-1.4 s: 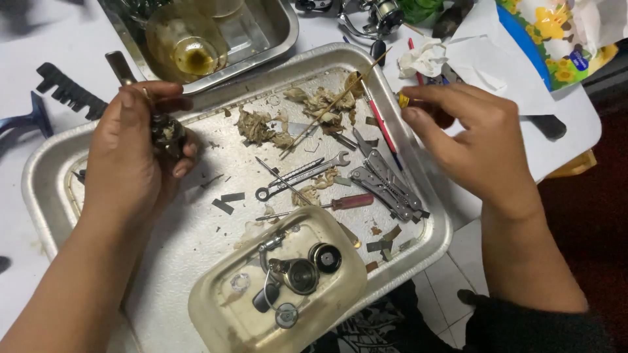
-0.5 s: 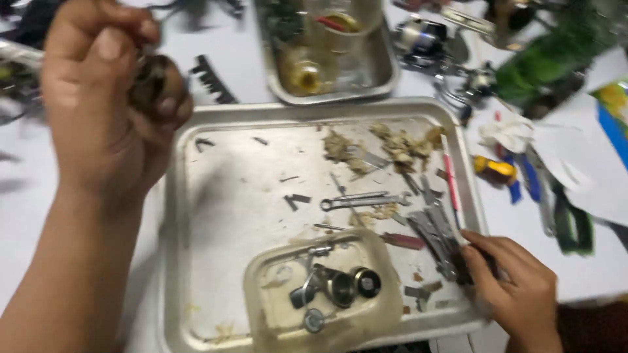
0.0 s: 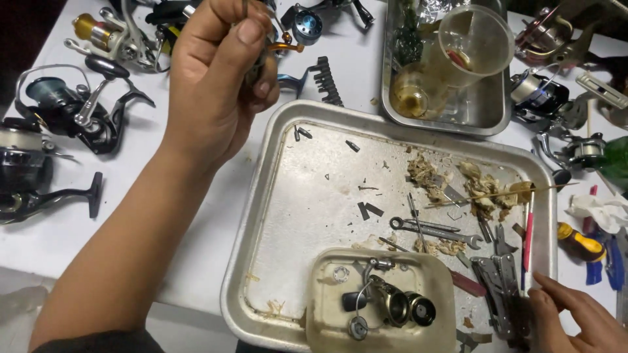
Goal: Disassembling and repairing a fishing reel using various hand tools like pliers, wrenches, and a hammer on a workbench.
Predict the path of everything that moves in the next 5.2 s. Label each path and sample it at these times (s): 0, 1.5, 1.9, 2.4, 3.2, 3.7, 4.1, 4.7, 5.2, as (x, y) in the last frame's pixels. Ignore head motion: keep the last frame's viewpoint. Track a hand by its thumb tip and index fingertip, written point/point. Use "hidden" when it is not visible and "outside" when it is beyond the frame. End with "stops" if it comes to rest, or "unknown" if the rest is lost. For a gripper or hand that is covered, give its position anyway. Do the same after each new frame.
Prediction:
partly disassembled fishing reel body: (253, 67) (273, 121) (240, 136) (274, 151) (396, 140) (391, 149) (387, 153) (387, 152) (389, 165)
silver combination wrench: (436, 232) (436, 232) (436, 232) (436, 232) (436, 232) (423, 231) (438, 227) (440, 225) (447, 186)
left hand: (257, 25)/(256, 29) (290, 115)/(295, 113) (257, 133)/(257, 133) (274, 140)/(266, 138) (408, 147)/(406, 132) (409, 164)/(411, 143) (400, 168)/(406, 149) (401, 166)/(405, 151) (413, 188)/(414, 163)
right hand: (533, 282)/(535, 271) (347, 133)/(345, 127) (536, 232)/(533, 203) (575, 311)/(579, 291) (468, 264)/(471, 250) (451, 229)/(451, 246) (464, 242)/(477, 245) (457, 242)/(470, 239) (463, 206)/(457, 180)

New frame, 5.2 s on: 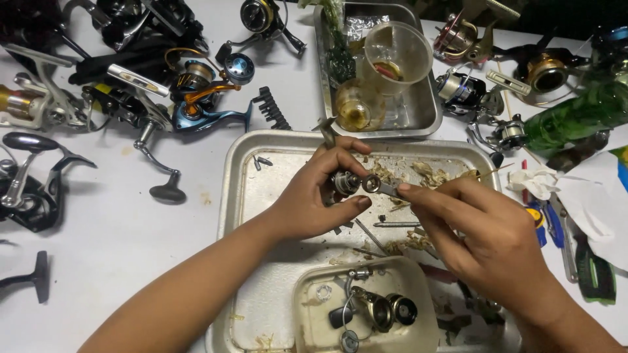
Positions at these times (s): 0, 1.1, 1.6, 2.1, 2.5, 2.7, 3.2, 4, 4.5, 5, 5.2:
partly disassembled fishing reel body: (342, 183) (344, 190) (345, 192) (348, 192) (349, 191) (349, 191) (346, 187) (328, 169) (320, 157) (315, 154) (315, 155)
silver combination wrench: (397, 192) (378, 203) (379, 203) (383, 205) (383, 203) (383, 203) (387, 200) (363, 190) (347, 181) (337, 177) (337, 177)
left hand: (368, 201)/(365, 178) (371, 206)/(368, 188) (372, 211)/(378, 191) (371, 203)/(377, 191) (375, 201)/(378, 190) (375, 202)/(377, 187) (371, 195)/(376, 187) (347, 172)/(344, 172) (337, 160)/(333, 168) (331, 158)/(330, 159) (328, 158)/(328, 163)
right hand: (414, 209)/(403, 189) (398, 217)/(384, 196) (399, 221)/(385, 198) (397, 215)/(391, 204) (396, 213)/(393, 203) (398, 214)/(392, 202) (396, 209)/(398, 191) (426, 206)/(416, 176) (615, 267)/(614, 255) (613, 267)/(606, 256) (604, 272)/(600, 259)

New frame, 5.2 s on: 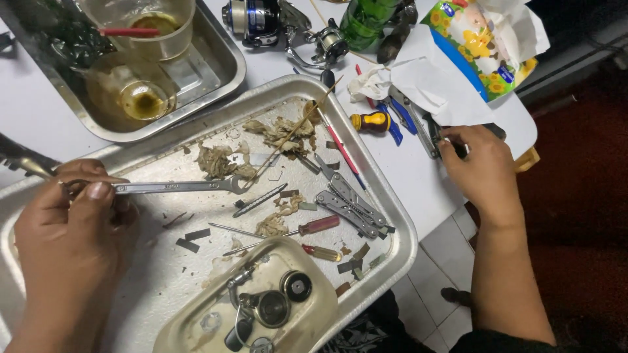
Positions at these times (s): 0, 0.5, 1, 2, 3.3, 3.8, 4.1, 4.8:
partly disassembled fishing reel body: (78, 190) (77, 189) (81, 188) (131, 207) (171, 231) (172, 230) (167, 232) (178, 230)
silver combination wrench: (162, 186) (165, 186) (170, 184) (194, 218) (230, 244) (240, 249) (237, 249) (248, 246)
silver multi-tool pliers: (349, 202) (349, 202) (342, 201) (214, 205) (249, 206) (192, 212) (192, 216) (209, 211)
left hand: (104, 184)/(112, 188) (104, 181)/(107, 178) (111, 178)/(119, 189) (160, 201)/(158, 210) (198, 244)/(210, 227) (200, 242)/(204, 220) (199, 244)/(206, 219) (207, 248)/(210, 224)
right hand: (446, 144)/(441, 133) (440, 150)/(437, 139) (351, 227)/(355, 187) (252, 226)/(242, 173) (266, 231)/(284, 165) (248, 195)/(222, 177) (255, 202)/(241, 184) (262, 193)/(243, 179)

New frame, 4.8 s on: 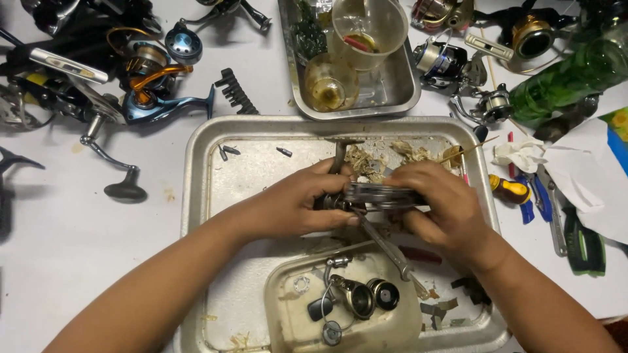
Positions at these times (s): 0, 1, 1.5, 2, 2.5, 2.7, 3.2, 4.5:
silver combination wrench: (380, 240) (356, 254) (349, 254) (347, 254) (346, 253) (346, 252) (347, 249) (352, 245)
silver multi-tool pliers: (385, 196) (392, 200) (386, 206) (391, 200) (384, 210) (387, 210) (388, 209) (412, 202)
left hand: (348, 225)/(354, 208) (347, 226)/(352, 213) (346, 225)/(345, 214) (347, 222)/(344, 213) (338, 223)/(353, 201) (336, 224)/(354, 200) (338, 222)/(361, 191) (339, 215)/(373, 173)
right hand: (399, 204)/(392, 185) (397, 207)/(399, 187) (388, 217)/(392, 195) (399, 211)/(401, 192) (394, 216)/(392, 196) (399, 219)/(396, 197) (402, 217)/(400, 197) (416, 214)/(419, 190)

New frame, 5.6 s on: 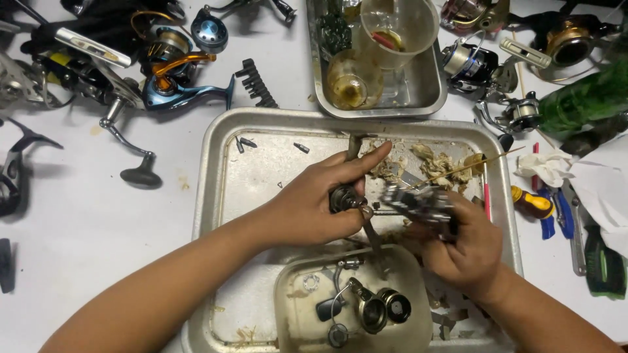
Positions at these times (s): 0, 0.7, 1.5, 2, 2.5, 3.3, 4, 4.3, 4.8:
partly disassembled fishing reel body: (344, 198) (347, 195) (338, 174) (344, 177) (343, 170) (346, 166) (344, 160) (338, 164) (331, 162)
silver combination wrench: (374, 241) (382, 238) (373, 217) (379, 223) (385, 195) (455, 158) (473, 150) (475, 144) (503, 139)
silver multi-tool pliers: (420, 204) (441, 209) (490, 226) (463, 261) (464, 264) stops
left hand: (357, 213)/(391, 143) (364, 208)/(387, 135) (362, 183)/(365, 176) (367, 187)/(372, 178) (368, 191)/(381, 145) (357, 174)/(361, 158) (355, 169)/(356, 150) (346, 153)/(352, 150) (336, 155)/(338, 149)
right hand: (426, 229)/(421, 216) (427, 228)/(431, 202) (494, 257)/(510, 213) (468, 285)/(479, 252) (396, 228)/(385, 194) (441, 176)/(447, 160) (456, 164)/(466, 149) (459, 161)/(468, 147) (481, 156)/(492, 140)

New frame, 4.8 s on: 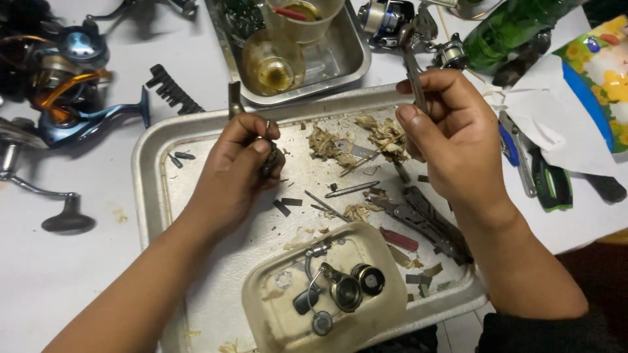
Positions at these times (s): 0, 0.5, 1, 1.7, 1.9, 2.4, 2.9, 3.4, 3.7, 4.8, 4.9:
partly disassembled fishing reel body: (263, 155) (261, 154) (264, 157) (269, 160) (268, 158) (271, 156) (280, 158) (277, 161) (272, 161) (275, 170) (277, 171)
silver combination wrench: (418, 88) (603, 57) (454, 200) (447, 200) (447, 200) (447, 200) (447, 200) (447, 200) hidden hidden hidden
slim metal socket tube: (402, 172) (402, 172) (402, 172) (402, 172) (402, 172) (402, 162) (408, 113) (372, 113) (353, 121) (336, 144) (336, 145)
left hand: (267, 146)/(266, 139) (263, 150)/(261, 139) (262, 148)/(261, 136) (267, 148)/(269, 139) (266, 146)/(268, 137) (263, 151)/(275, 132) (280, 162)/(297, 142) (293, 162)/(301, 124) (294, 163)/(300, 120) (306, 170)/(307, 154) (307, 170)/(305, 155)
right hand: (404, 110)/(410, 92) (592, 71)/(583, 53) (461, 214)/(454, 190) (443, 237)/(438, 227) (434, 186)/(429, 174) (408, 181)/(409, 158) (420, 113)/(404, 90) (379, 116)/(385, 98) (356, 129)/(368, 109) (338, 148)/(353, 132) (339, 149)/(354, 134)

